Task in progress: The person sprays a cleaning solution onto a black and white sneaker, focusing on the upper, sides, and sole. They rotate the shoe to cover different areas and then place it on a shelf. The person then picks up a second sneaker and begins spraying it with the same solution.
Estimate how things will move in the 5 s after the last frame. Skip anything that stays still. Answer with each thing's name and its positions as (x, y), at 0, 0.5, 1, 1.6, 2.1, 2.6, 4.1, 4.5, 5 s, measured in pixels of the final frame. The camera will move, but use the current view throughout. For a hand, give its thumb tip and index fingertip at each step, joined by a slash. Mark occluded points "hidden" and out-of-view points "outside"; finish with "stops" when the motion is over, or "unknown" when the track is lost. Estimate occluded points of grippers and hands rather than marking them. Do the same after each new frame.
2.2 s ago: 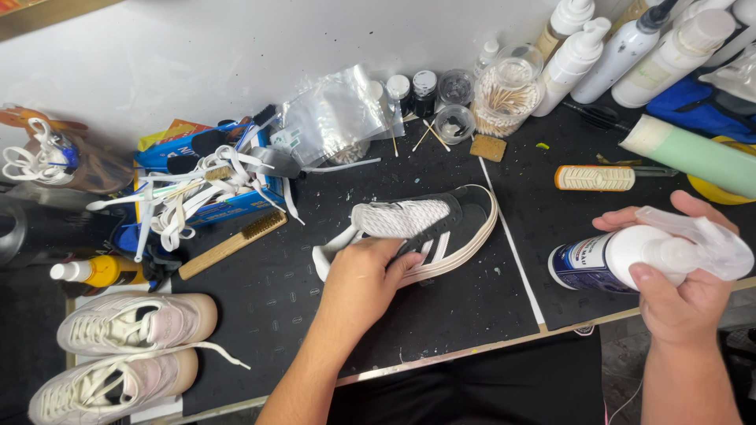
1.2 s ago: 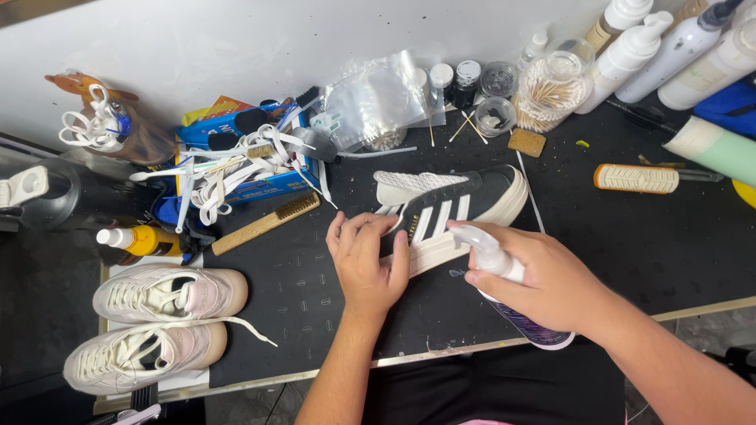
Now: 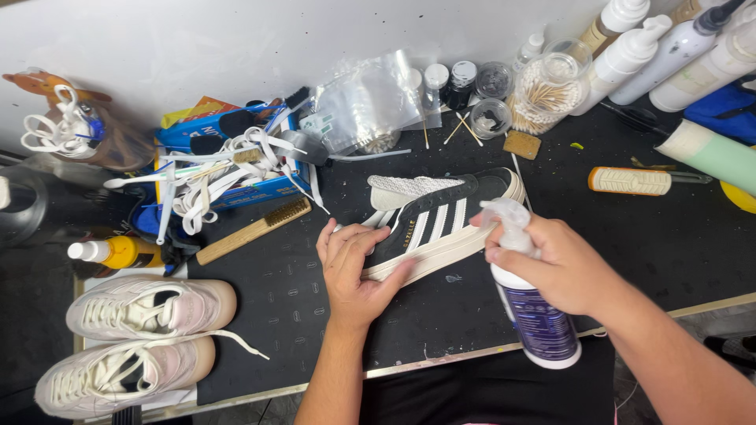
white spray bottle with purple label: (529, 289) (570, 300) (568, 296) (567, 305) (576, 301) (586, 298) (581, 285) (583, 277) (589, 288)
left hand: (408, 258)/(387, 231) (422, 249)/(401, 232) (415, 245)/(398, 230) stops
right hand: (492, 257)/(475, 233) (517, 268)/(502, 238) (517, 263)/(501, 235) (504, 276)/(493, 246) (511, 268)/(502, 238) (520, 263)/(514, 234) (519, 255)/(510, 226) (521, 242)/(513, 214) (519, 256)/(511, 225)

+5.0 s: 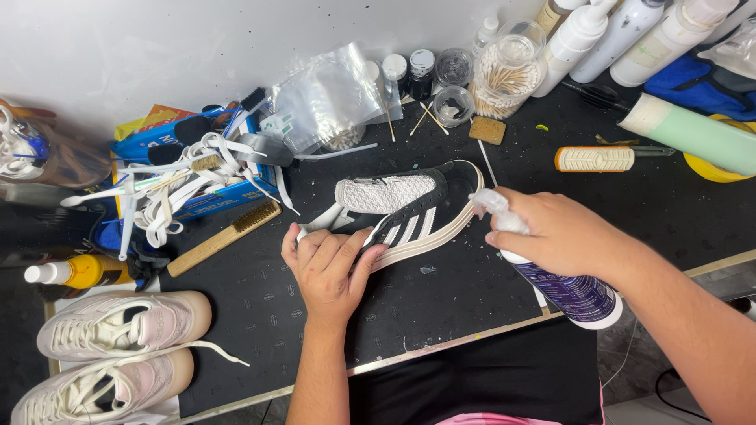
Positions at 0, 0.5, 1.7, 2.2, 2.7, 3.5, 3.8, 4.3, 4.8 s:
black sneaker with white stripes: (393, 215) (394, 215) (399, 229) stops
white spray bottle with purple label: (553, 267) (563, 266) (561, 277) (574, 284) (574, 287) (579, 277) (573, 273) (572, 267) (577, 290)
left hand: (383, 246)/(368, 231) (384, 247)/(367, 231) (403, 263)/(395, 248) (404, 261)/(393, 251) (404, 261)/(393, 251) (405, 261)/(398, 246) stops
right hand: (485, 241)/(476, 212) (495, 236)/(492, 212) (505, 245)/(483, 222) (510, 252)/(496, 229) (510, 255)/(498, 233) (521, 241)/(508, 218) (513, 239)/(500, 214) (510, 234)/(501, 211) (508, 259)/(498, 236)

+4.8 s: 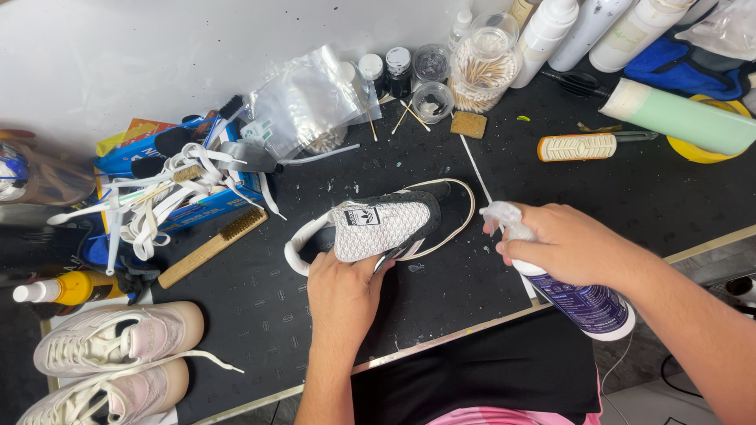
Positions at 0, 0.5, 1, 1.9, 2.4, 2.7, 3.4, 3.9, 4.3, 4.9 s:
black sneaker with white stripes: (383, 229) (379, 223) (393, 213) (401, 216) (403, 207) stops
white spray bottle with purple label: (563, 277) (573, 267) (568, 285) (533, 293) (472, 276) (461, 271) (469, 268) (482, 261) (491, 256) (484, 258)
left hand: (390, 261)/(384, 245) (357, 262)/(379, 243) (356, 233)/(351, 219) (386, 233)/(371, 227) (374, 228)/(362, 218) (376, 230)/(367, 221) (377, 231)/(368, 220) (380, 233)/(371, 222) stops
right hand: (494, 251)/(484, 228) (531, 246)/(505, 230) (524, 264)/(500, 255) (505, 267)/(487, 238) (428, 248)/(415, 220) (417, 246)/(403, 222) (426, 243)/(413, 222) (438, 235)/(425, 215) (445, 226)/(433, 209) (439, 236)/(424, 217)

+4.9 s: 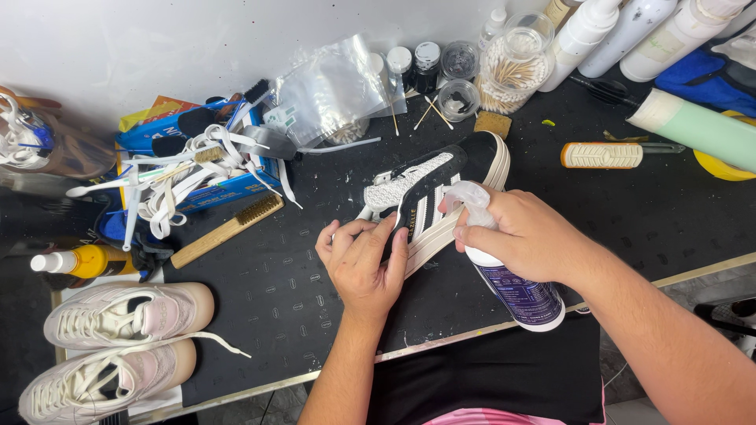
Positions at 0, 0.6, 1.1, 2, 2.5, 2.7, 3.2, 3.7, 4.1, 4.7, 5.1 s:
black sneaker with white stripes: (424, 201) (424, 203) (412, 207) stops
white spray bottle with purple label: (506, 261) (526, 258) (529, 274) (526, 271) (542, 271) (543, 266) (548, 261) (548, 255) (546, 254) (550, 260) (558, 270)
left hand: (404, 229)/(394, 216) (409, 233)/(395, 219) (393, 237)/(379, 222) (392, 237)/(383, 230) (392, 237)/(383, 229) (392, 237)/(383, 230) (393, 238)/(384, 231) (395, 239)/(386, 233) (397, 243)/(388, 236) stops
right hand: (461, 235)/(446, 214) (483, 224)/(467, 203) (489, 245)/(470, 220) (478, 239)/(464, 215) (484, 240)/(471, 215) (486, 235)/(476, 210) (495, 228)/(481, 207) (496, 220)/(482, 197) (497, 215)/(482, 195) (491, 226)/(487, 208) (489, 235)/(484, 213)

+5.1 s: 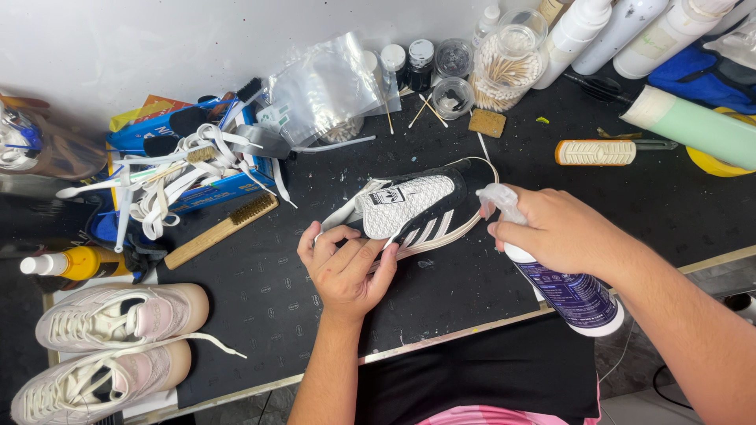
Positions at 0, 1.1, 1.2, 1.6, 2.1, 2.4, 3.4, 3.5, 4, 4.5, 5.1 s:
black sneaker with white stripes: (408, 210) (410, 200) (406, 209) (411, 210) (410, 186) (400, 175) (391, 176) (392, 176) (393, 176) (392, 174) (399, 177)
white spray bottle with purple label: (554, 264) (613, 239) (621, 238) (654, 250) (559, 270) (502, 278) (471, 283) (472, 285) (470, 287) (480, 278) (481, 273)
left hand: (394, 242)/(385, 237) (358, 212)/(357, 193) (364, 219)/(341, 188) (483, 280)/(383, 241) (398, 286)/(361, 187) (400, 264)/(328, 198) (393, 257)/(327, 197) (393, 257)/(327, 197) (395, 259)/(329, 198) (392, 257)/(330, 198) (391, 262)/(344, 203)
right hand: (485, 231)/(480, 209) (595, 207)/(581, 180) (610, 206)/(597, 170) (661, 218)/(658, 180) (518, 272)/(491, 226) (453, 283)/(429, 236) (420, 284)/(401, 238) (420, 287)/(400, 242) (421, 290)/(397, 246) (430, 281)/(408, 235) (426, 275)/(409, 226)

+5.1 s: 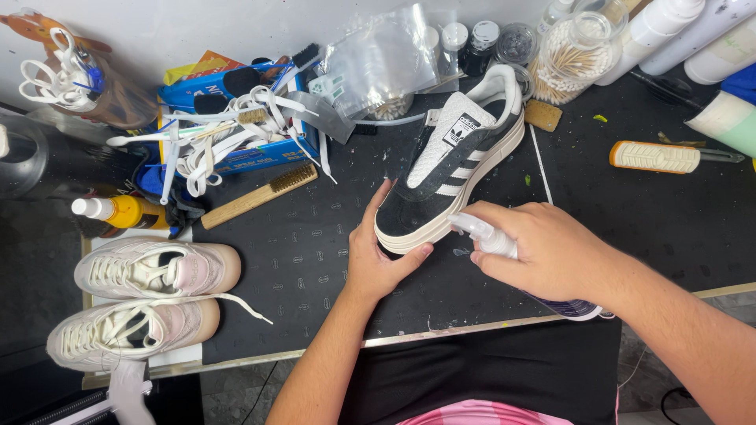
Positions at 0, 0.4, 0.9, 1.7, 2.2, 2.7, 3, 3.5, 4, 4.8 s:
black sneaker with white stripes: (450, 161) (451, 160) (451, 161) (453, 163) (472, 175) (471, 175) (469, 173) (468, 169) (466, 167) (461, 164)
white spray bottle with purple label: (529, 268) (527, 263) (538, 255) (537, 259) (547, 288) (544, 286) (555, 285) (558, 278) (560, 270) (551, 270)
right hand: (471, 263)/(456, 212) (470, 256)/(454, 209) (482, 249)/(467, 204) (476, 250)/(467, 202) (488, 272)/(477, 231) (487, 270)/(473, 231) (497, 267)/(486, 234) (502, 264)/(489, 221) (508, 252)/(499, 210) (506, 258)/(485, 218)

